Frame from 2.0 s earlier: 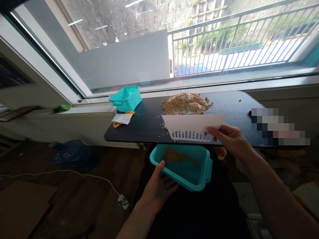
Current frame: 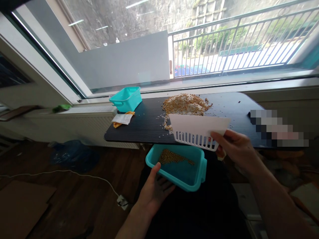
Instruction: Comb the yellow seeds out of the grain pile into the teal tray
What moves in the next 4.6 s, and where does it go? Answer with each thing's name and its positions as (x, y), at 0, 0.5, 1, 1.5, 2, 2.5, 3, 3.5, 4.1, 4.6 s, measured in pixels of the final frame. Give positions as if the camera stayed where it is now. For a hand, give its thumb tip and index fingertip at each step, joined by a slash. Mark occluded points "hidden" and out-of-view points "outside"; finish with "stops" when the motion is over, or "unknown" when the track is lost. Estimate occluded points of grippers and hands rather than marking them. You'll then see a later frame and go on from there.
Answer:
white slotted plastic comb: (189, 127) (197, 129) (203, 125) (200, 127) (199, 130) (188, 120) (193, 124) (191, 128) (195, 128) (191, 123)

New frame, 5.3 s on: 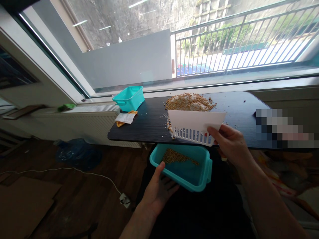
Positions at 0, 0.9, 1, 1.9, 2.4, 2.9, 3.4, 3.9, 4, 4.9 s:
white slotted plastic comb: (195, 126) (192, 122) (190, 122) (192, 132) (191, 128) (210, 122) (191, 123) (190, 123) (190, 123) (194, 125)
right hand: (207, 128)/(206, 127) (203, 124)/(202, 126) (202, 125)/(201, 126) (205, 133)/(203, 132) (202, 131)/(200, 131) (217, 126)/(216, 130) (201, 127)/(199, 126) (200, 126)/(198, 127) (199, 126)/(197, 126) (203, 128)/(201, 128)

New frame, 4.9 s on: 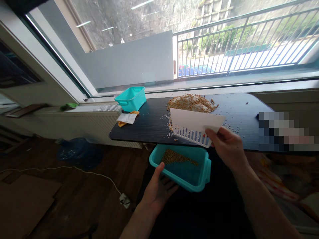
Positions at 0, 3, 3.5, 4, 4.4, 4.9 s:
teal plastic tray with seeds: (180, 167) hidden hidden (213, 178) (209, 177) (206, 175)
white slotted plastic comb: (195, 126) (226, 118) (223, 120) (231, 123) (224, 123) (229, 130)
right hand: (205, 130)/(203, 129) (237, 118)/(238, 120) (236, 121)/(235, 122) (244, 127)/(245, 125) (238, 126)/(237, 124) (246, 134)/(243, 131)

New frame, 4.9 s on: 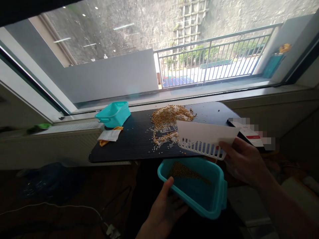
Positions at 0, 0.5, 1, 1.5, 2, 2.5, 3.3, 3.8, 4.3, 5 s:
white slotted plastic comb: (205, 138) (233, 137) (219, 130) (212, 128) (211, 132) (224, 127) (228, 123) (223, 124) (216, 120) (214, 132)
right hand: (217, 141)/(216, 138) (246, 145)/(248, 141) (225, 137)/(226, 138) (220, 134)/(221, 134) (220, 138)/(221, 139) (229, 134)/(232, 137) (233, 130)/(235, 134) (233, 129)/(234, 132) (222, 124)/(223, 126) (224, 139)/(225, 140)

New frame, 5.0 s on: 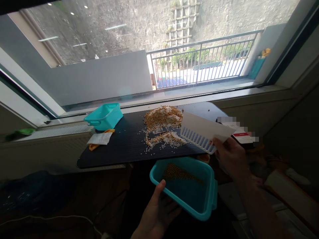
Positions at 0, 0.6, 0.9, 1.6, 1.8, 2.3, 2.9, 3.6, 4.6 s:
teal plastic tray with seeds: (184, 186) (183, 186) (182, 186) (183, 185) (182, 185) (182, 185) (182, 185) (181, 185) (138, 184)
white slotted plastic comb: (203, 131) (201, 134) (199, 134) (195, 136) (199, 137) (198, 141) (193, 136) (191, 137) (141, 138)
left hand: (162, 179)/(172, 183) (161, 180)/(172, 184) (161, 179)/(172, 183) (161, 179)/(171, 183) (161, 179)/(171, 183) (161, 179)/(171, 183) (160, 179)/(171, 183) (160, 180)/(170, 183) (120, 187)/(130, 186)
right hand: (213, 138)/(214, 138) (209, 140)/(210, 140) (208, 139)/(208, 139) (206, 140)/(206, 138) (208, 141)/(209, 139) (209, 144)/(209, 141) (203, 138)/(204, 136) (201, 140)/(200, 137) (152, 140)/(150, 136)

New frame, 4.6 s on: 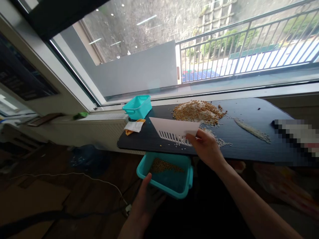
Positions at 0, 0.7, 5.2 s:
teal plastic tray with seeds: (165, 174) (179, 180) (208, 189)
white slotted plastic comb: (175, 131) (208, 133) (228, 138)
left hand: (151, 172)/(158, 174) (159, 177)/(168, 178) (183, 178)/(192, 183)
right hand: (187, 135)/(184, 131) (219, 144)/(217, 140) (246, 142)/(244, 143)

